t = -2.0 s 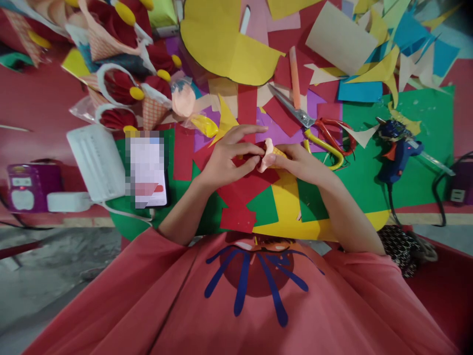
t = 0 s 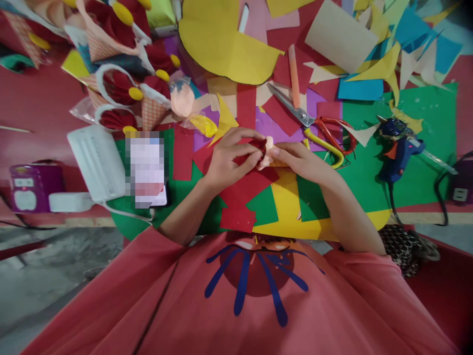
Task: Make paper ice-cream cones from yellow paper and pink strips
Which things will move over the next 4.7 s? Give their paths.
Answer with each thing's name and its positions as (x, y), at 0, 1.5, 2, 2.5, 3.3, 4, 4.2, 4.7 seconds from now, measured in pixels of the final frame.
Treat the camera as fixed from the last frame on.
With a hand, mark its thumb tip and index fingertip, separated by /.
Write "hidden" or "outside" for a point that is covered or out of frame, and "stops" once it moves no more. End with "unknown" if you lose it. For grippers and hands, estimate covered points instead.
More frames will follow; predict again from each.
left hand: (262, 153)/(262, 158) (266, 151)/(257, 152) (267, 155)/(263, 155) (267, 155)/(263, 159) (265, 151)/(262, 157) (261, 145)/(257, 154) (257, 142)/(250, 147) (264, 151)/(257, 150)
right hand: (266, 149)/(268, 165) (262, 154)/(270, 163) (271, 144)/(269, 158) (263, 153)/(268, 158) (262, 152)/(269, 155) (273, 149)/(264, 151) (268, 150)/(261, 147) (264, 156)/(267, 162)

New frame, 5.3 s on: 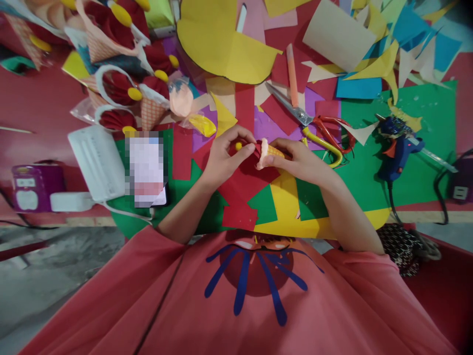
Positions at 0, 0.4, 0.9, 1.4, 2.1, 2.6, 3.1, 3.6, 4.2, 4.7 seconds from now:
yellow paper ice-cream cone with red swirl and pink rim: (265, 153) (265, 153) (264, 153) (263, 152) (264, 143) (263, 141) (263, 139) (262, 139) (268, 129) (265, 132)
left hand: (258, 143)/(254, 145) (258, 143)/(252, 145) (258, 141)/(251, 144) (257, 140)/(250, 141) (262, 151)/(254, 143) (256, 144)/(252, 146) (255, 141)/(249, 144) (253, 137)/(249, 144) (258, 145)/(258, 136) (247, 138)/(252, 133)
right hand: (259, 158)/(264, 159) (258, 160)/(265, 158) (258, 159)/(267, 159) (260, 158)/(265, 156) (265, 149)/(262, 145) (264, 149)/(260, 138) (264, 151)/(260, 134) (264, 151)/(260, 133) (268, 143)/(267, 124) (266, 146)/(265, 128)

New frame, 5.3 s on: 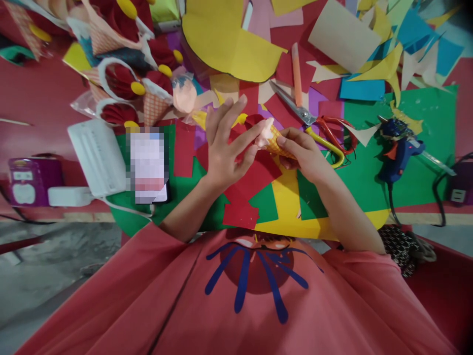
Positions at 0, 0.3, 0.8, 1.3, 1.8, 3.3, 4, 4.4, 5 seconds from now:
yellow paper ice-cream cone with red swirl and pink rim: (268, 134) (270, 134) (269, 127) (265, 131) (269, 128) (272, 125) (265, 132) (263, 134) (263, 138)
left hand: (257, 151)/(263, 127) (259, 153)/(267, 123) (256, 146)/(260, 120) (248, 140)/(252, 117) (256, 149)/(266, 124) (254, 156)/(267, 122) (254, 137)/(256, 131) (254, 136)/(254, 143) (249, 139)/(254, 118)
right hand: (272, 136)/(278, 145) (276, 132)/(282, 143) (274, 141)/(276, 130) (271, 147)/(270, 128) (275, 146)/(273, 128) (276, 143)/(278, 125) (272, 149)/(272, 131) (271, 151)/(270, 134) (266, 146)/(269, 137)

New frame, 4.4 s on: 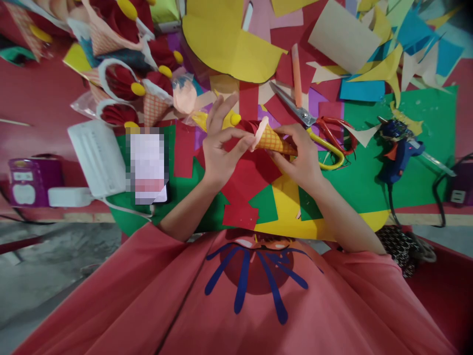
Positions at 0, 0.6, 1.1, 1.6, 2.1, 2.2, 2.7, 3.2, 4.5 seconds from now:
yellow paper ice-cream cone with red swirl and pink rim: (263, 135) (264, 138) (269, 149) (266, 154) (266, 155) (266, 155) (266, 153) (264, 147) (268, 154)
left hand: (254, 136)/(254, 144) (249, 140)/(254, 119) (266, 149)/(270, 134) (266, 146)/(269, 139) (266, 146)/(269, 140) (266, 146)/(269, 141) (264, 144)/(268, 138) (257, 140)/(258, 122) (267, 150)/(270, 138)
right hand: (271, 151)/(270, 134) (266, 147)/(269, 138) (265, 144)/(267, 161) (259, 153)/(269, 168) (260, 152)/(271, 166) (260, 153)/(272, 166) (260, 153)/(270, 164) (262, 157)/(261, 153) (262, 149)/(269, 169)

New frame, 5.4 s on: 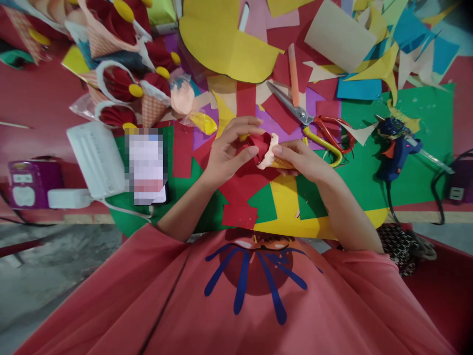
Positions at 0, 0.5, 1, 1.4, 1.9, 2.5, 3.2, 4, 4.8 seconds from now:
yellow paper ice-cream cone with red swirl and pink rim: (271, 152) (268, 152) (267, 149) (267, 147) (264, 141) (268, 143) (266, 143) (263, 143) (270, 142)
left hand: (258, 151)/(264, 133) (261, 147)/(260, 141) (260, 144)/(260, 136) (258, 142)/(259, 131) (248, 135)/(244, 121) (263, 147)/(260, 150) (263, 147)/(258, 153) (257, 140)/(253, 149) (265, 147)/(261, 153)
right hand: (267, 145)/(276, 167) (262, 148)/(271, 167) (263, 147)/(267, 163) (261, 149)/(268, 161) (263, 153)/(267, 152) (259, 155)/(274, 151) (258, 150)/(280, 158) (263, 149)/(278, 157) (264, 147)/(278, 155)

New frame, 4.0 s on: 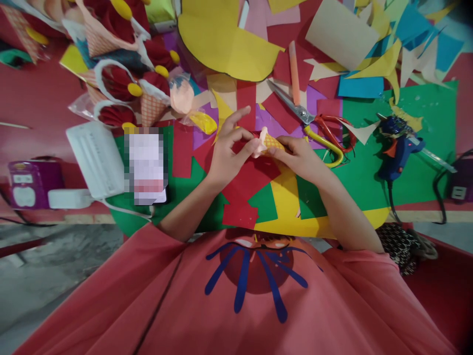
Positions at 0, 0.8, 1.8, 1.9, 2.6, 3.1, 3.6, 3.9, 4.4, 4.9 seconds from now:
yellow paper ice-cream cone with red swirl and pink rim: (264, 142) (270, 141) (269, 142) (269, 142) (267, 138) (271, 141) (271, 135) (270, 137) (270, 138) (267, 132)
left hand: (258, 139)/(253, 148) (265, 147)/(261, 152) (265, 151)/(260, 155) (265, 151)/(260, 155) (258, 140)/(254, 147) (264, 149)/(261, 154) (264, 147)/(255, 152) (264, 146)/(256, 155) (264, 146)/(255, 154) (250, 133)/(244, 138)
right hand: (264, 148)/(278, 156) (264, 146)/(278, 154) (261, 148)/(281, 155) (260, 148)/(282, 155) (265, 147)/(271, 150) (267, 141)/(276, 151) (263, 144)/(278, 144) (264, 144)/(278, 147) (265, 141)/(281, 149) (267, 142)/(273, 138)

